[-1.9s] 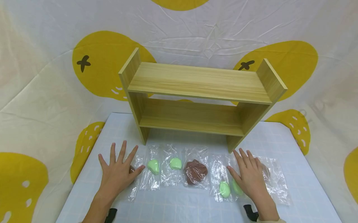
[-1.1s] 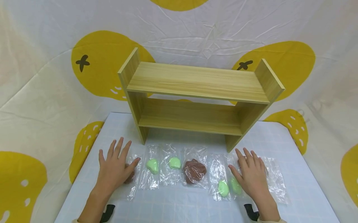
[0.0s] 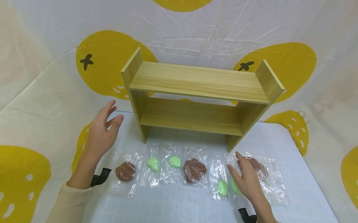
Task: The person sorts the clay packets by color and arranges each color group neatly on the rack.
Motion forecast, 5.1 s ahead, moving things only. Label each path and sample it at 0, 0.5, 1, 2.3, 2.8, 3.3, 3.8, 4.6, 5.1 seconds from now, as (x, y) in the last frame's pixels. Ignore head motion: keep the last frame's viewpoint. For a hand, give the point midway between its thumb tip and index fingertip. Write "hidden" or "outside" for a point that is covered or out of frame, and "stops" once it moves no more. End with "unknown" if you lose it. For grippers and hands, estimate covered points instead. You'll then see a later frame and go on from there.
green clay packet: (222, 186) (222, 186) (222, 186) (220, 186) (223, 184) (224, 182) (225, 176) (217, 174) (207, 160)
left hand: (116, 107) (121, 93) (128, 74) stops
right hand: (233, 160) (229, 165) (225, 167) (220, 177) (222, 172) (223, 173) (227, 173) (220, 173) (209, 160)

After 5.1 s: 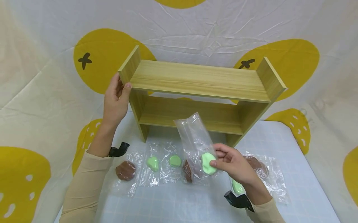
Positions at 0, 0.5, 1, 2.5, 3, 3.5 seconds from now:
green clay packet: (206, 160) (195, 143) (185, 119) (148, 73) (151, 77) (146, 78)
right hand: (209, 160) (197, 142) (186, 117) (153, 61) (153, 76) (151, 78)

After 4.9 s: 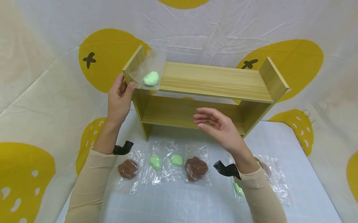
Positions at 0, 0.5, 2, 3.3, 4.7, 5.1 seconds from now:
right hand: (197, 119) (187, 139) (179, 151) (170, 161) (179, 158) (182, 155)

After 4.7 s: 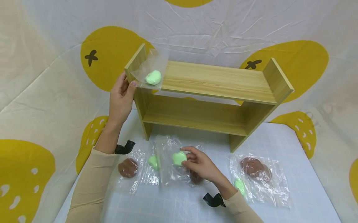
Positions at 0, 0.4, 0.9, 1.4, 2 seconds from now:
green clay packet: (178, 159) (180, 156) (190, 146) (204, 134) (229, 112)
right hand: (180, 158) (183, 155) (194, 145) (211, 134) (238, 112)

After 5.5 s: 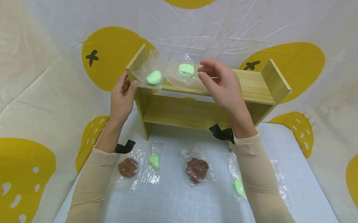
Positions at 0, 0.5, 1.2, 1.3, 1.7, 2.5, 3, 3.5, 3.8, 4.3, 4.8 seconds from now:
right hand: (199, 68) (202, 110) (189, 138) (187, 141) (175, 154) (163, 160) (162, 159) (160, 158) (160, 157) (157, 158) (153, 159)

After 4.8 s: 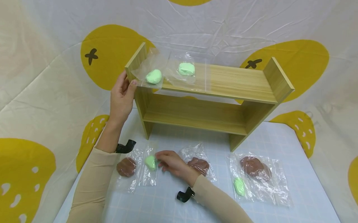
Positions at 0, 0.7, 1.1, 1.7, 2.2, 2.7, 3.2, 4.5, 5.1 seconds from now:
green clay packet: (150, 162) (149, 163) (148, 164) (148, 165) (148, 166) (151, 162) (163, 157) (217, 116) (226, 89)
right hand: (153, 159) (153, 160) (152, 161) (151, 160) (151, 161) (155, 158) (168, 151) (228, 109) (237, 77)

